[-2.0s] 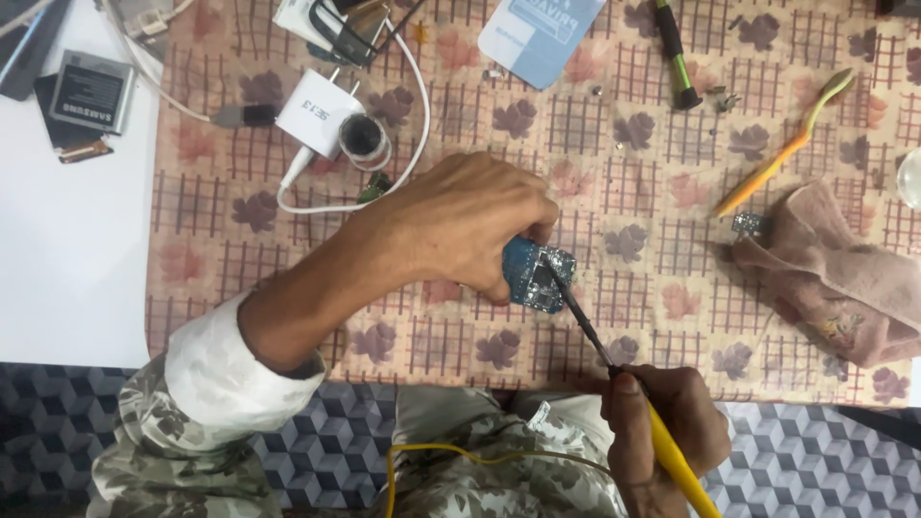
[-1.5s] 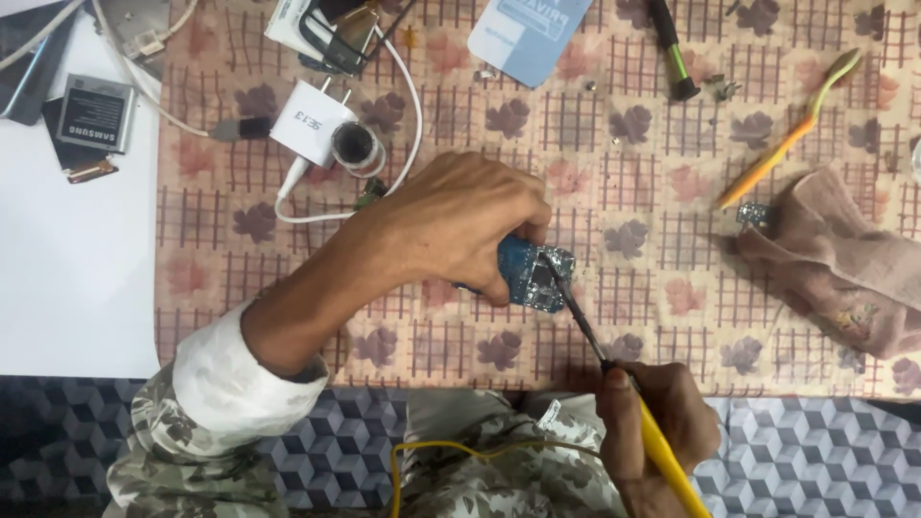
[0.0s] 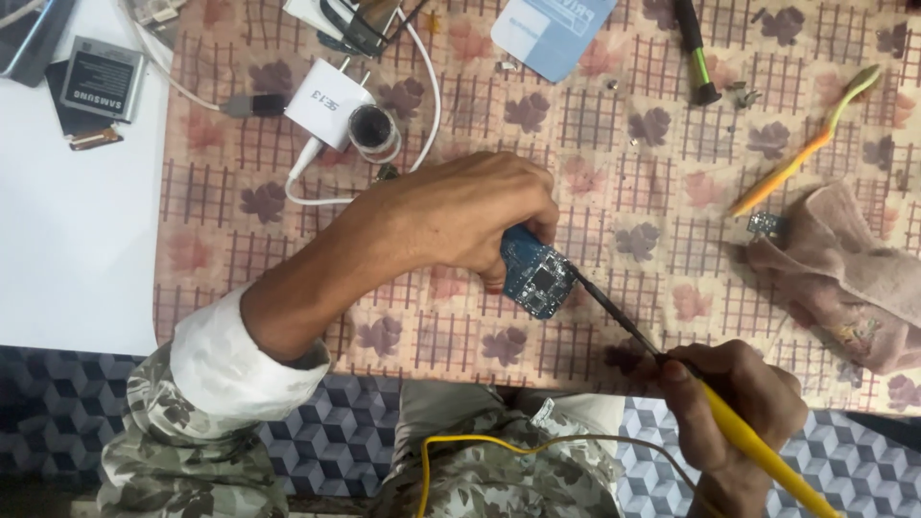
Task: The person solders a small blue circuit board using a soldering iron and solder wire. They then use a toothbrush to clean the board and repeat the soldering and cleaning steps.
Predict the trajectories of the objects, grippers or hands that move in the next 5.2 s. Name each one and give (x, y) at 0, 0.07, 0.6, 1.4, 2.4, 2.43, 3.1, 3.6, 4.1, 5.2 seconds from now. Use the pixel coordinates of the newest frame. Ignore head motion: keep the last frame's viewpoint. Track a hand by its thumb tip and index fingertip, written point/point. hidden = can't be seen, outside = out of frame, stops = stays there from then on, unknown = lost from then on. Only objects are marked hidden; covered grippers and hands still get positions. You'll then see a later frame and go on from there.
small blue circuit board: (522, 253) (522, 251) (523, 252) (549, 266) (555, 264) (555, 264) (560, 270) (564, 279) (529, 261) (529, 257)
yellow soldering iron: (724, 416) (723, 415) (735, 389) (663, 419) (597, 407) (595, 410) (543, 396) (713, 404) (757, 448) (760, 427)
left hand: (496, 288)/(526, 238) (494, 287)/(525, 239) (490, 288)/(527, 236) (570, 304)/(534, 195) (558, 292)/(519, 201) (558, 293)/(518, 202) (546, 276)/(527, 225) (526, 280)/(536, 212) (489, 273)/(546, 225) (490, 273)/(546, 233)
right hand: (681, 343)/(677, 354) (682, 349)/(676, 364) (681, 332)/(680, 344) (640, 344)/(643, 353) (584, 334)/(593, 343) (585, 333)/(594, 343) (537, 339)/(554, 347) (666, 329)/(660, 338) (722, 389)/(705, 382) (724, 358)/(711, 362)

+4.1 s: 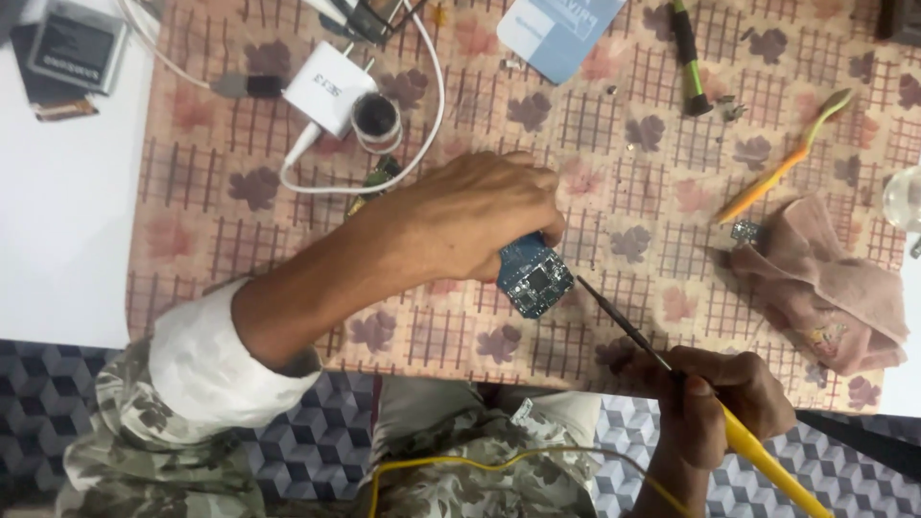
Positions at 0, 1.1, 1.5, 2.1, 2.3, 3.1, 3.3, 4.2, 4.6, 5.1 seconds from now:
small blue circuit board: (524, 256) (523, 253) (529, 255) (523, 254) (533, 259) (589, 268) (546, 262) (533, 246) stops
yellow soldering iron: (735, 433) (738, 413) (763, 387) (746, 420) (791, 424) (801, 360) (783, 357) (716, 403) stops
left hand: (484, 267)/(541, 222) (484, 268)/(540, 230) (488, 257)/(539, 223) (491, 259)/(531, 230) (505, 258)/(509, 208) (538, 271)/(583, 216) (593, 238)/(563, 162) (513, 184)/(537, 174) (515, 220)/(537, 181) (491, 248)/(542, 198)
right hand: (705, 379)/(687, 374) (707, 350)/(692, 355) (709, 352)/(701, 362) (709, 358)/(708, 363) (754, 350)/(744, 359) (786, 329)/(788, 317) (766, 328)/(759, 304) (689, 340)/(685, 349) (689, 340)/(690, 357) (688, 346)/(693, 365)

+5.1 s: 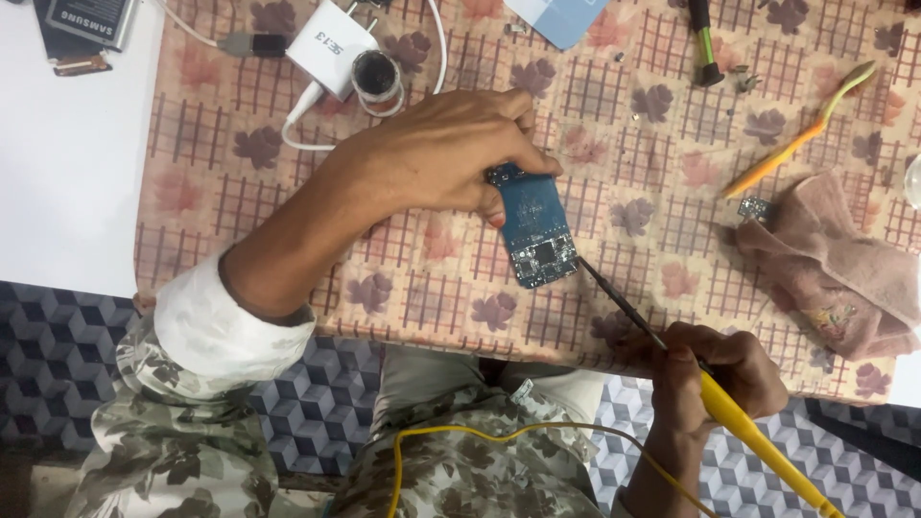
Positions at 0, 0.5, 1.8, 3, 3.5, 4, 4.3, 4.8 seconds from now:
yellow soldering iron: (719, 401) (727, 402) (728, 412) (731, 408) (737, 400) (768, 302) (715, 177) (669, 203)
orange and green toothbrush: (803, 138) (803, 138) (803, 138) (803, 138) (803, 138) (803, 138) (803, 138) (904, 118)
left hand: (490, 227)/(544, 177) (490, 229)/(541, 178) (500, 216)/(537, 174) (496, 216)/(535, 175) (492, 219)/(534, 176) (491, 216)/(542, 172) (494, 212)/(546, 163) (489, 206)/(541, 168)
right hand: (690, 334)/(697, 356) (689, 338)/(692, 357) (690, 338)/(684, 359) (692, 337)/(688, 367) (704, 338)/(693, 370) (717, 235)/(756, 238) (738, 145)/(714, 100) (881, 147)/outside

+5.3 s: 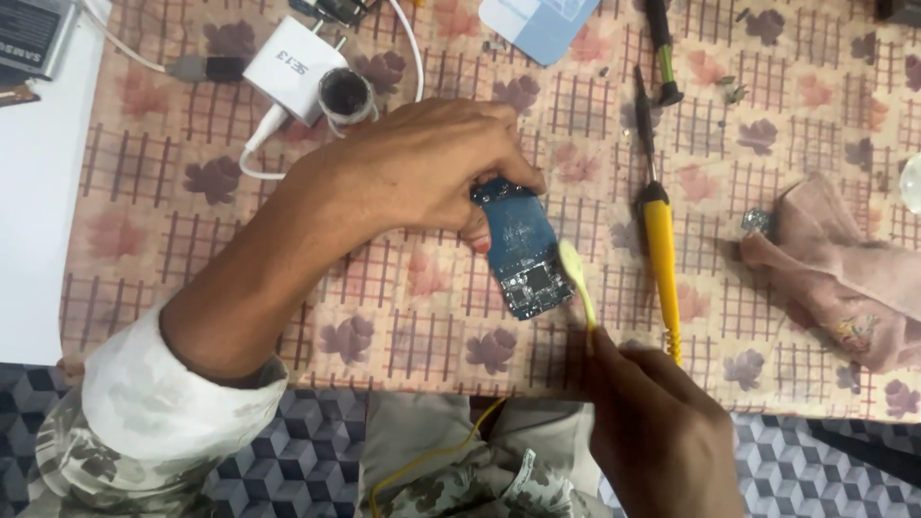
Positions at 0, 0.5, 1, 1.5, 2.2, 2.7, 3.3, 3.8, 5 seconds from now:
orange and green toothbrush: (594, 338) (593, 352) (602, 350) (596, 330) (592, 348) (674, 276) (594, 320) (590, 333) (528, 362)
left hand: (481, 240)/(532, 195) (477, 232)/(525, 185) (474, 233)/(522, 180) (477, 230)/(522, 190) (479, 235)/(530, 180) (477, 231)/(514, 198) (468, 239)/(519, 188) (466, 237)/(515, 183) (464, 228)/(511, 182)
right hand: (596, 365)/(596, 328) (594, 359)/(586, 324) (630, 389)/(598, 327) (611, 372)/(586, 324) (601, 359)/(600, 326) (681, 329)/(684, 289) (581, 365)/(576, 321) (577, 364)/(561, 350) (558, 388)/(535, 348)

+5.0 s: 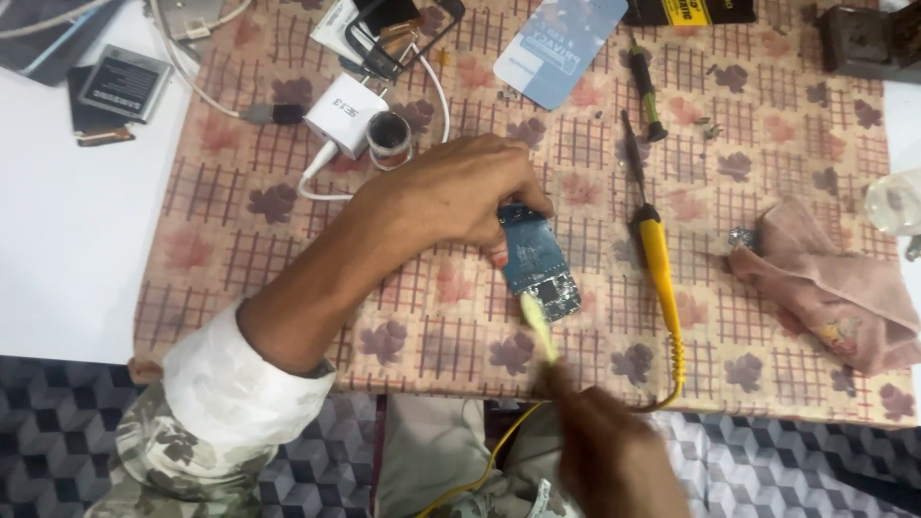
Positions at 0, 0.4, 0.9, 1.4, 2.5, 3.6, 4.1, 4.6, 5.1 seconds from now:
small blue circuit board: (537, 262) (537, 264) (535, 264) (538, 260) (538, 270) (559, 252) (561, 247) (564, 252) (562, 258)
yellow soldering iron: (653, 245) (653, 245) (653, 245) (653, 245) (653, 245) (653, 245) (860, 281) (772, 331) (792, 371)
orange and green toothbrush: (555, 370) (597, 360) (604, 359) (568, 356) (566, 352) (707, 190) (733, 219) stops
left hand: (496, 252)/(533, 215) (498, 252)/(538, 211) (498, 258)/(539, 217) (499, 254)/(538, 221) (499, 254)/(536, 216) (518, 281)/(529, 212) (527, 269)/(523, 210) (524, 275)/(539, 216) (535, 271)/(525, 213)
right hand: (583, 401)/(559, 363) (610, 409)/(588, 371) (602, 398)/(582, 366) (581, 419)/(563, 342) (596, 408)/(568, 360) (692, 278)/(630, 247) (859, 287)/(870, 272) (793, 348)/(764, 318) (820, 373)/(780, 348)

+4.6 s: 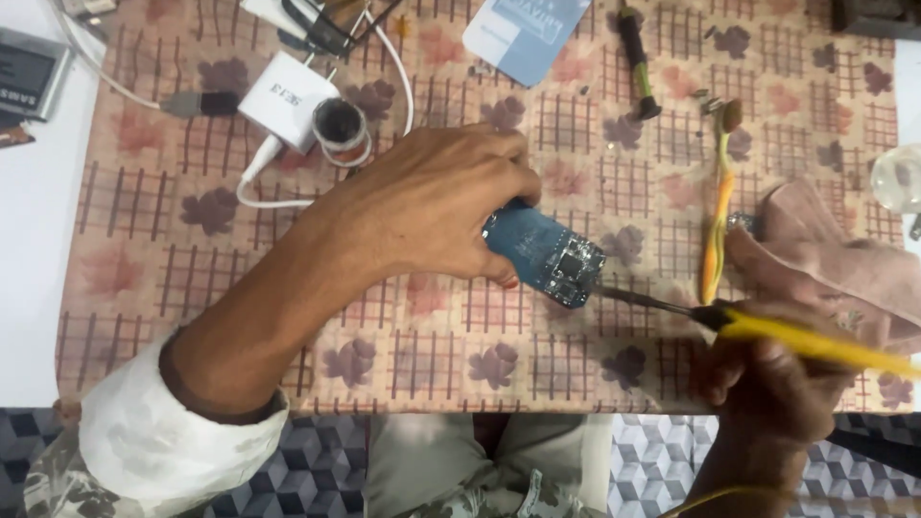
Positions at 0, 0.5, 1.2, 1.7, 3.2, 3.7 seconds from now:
small blue circuit board: (540, 252) (538, 257) (543, 254) (542, 253) (560, 256) (548, 258)
yellow soldering iron: (763, 329) (783, 371) (790, 365) (785, 374) (704, 351) (686, 398)
left hand: (496, 279)/(511, 211) (509, 273)/(496, 208) (508, 268)/(502, 222) (504, 279)/(509, 217) (591, 305)/(556, 129) (520, 336)/(537, 171)
right hand: (784, 346)/(754, 313) (812, 372)/(770, 344) (795, 342)/(781, 334) (770, 351)/(761, 338) (686, 322)/(701, 309) (672, 368)/(685, 354)

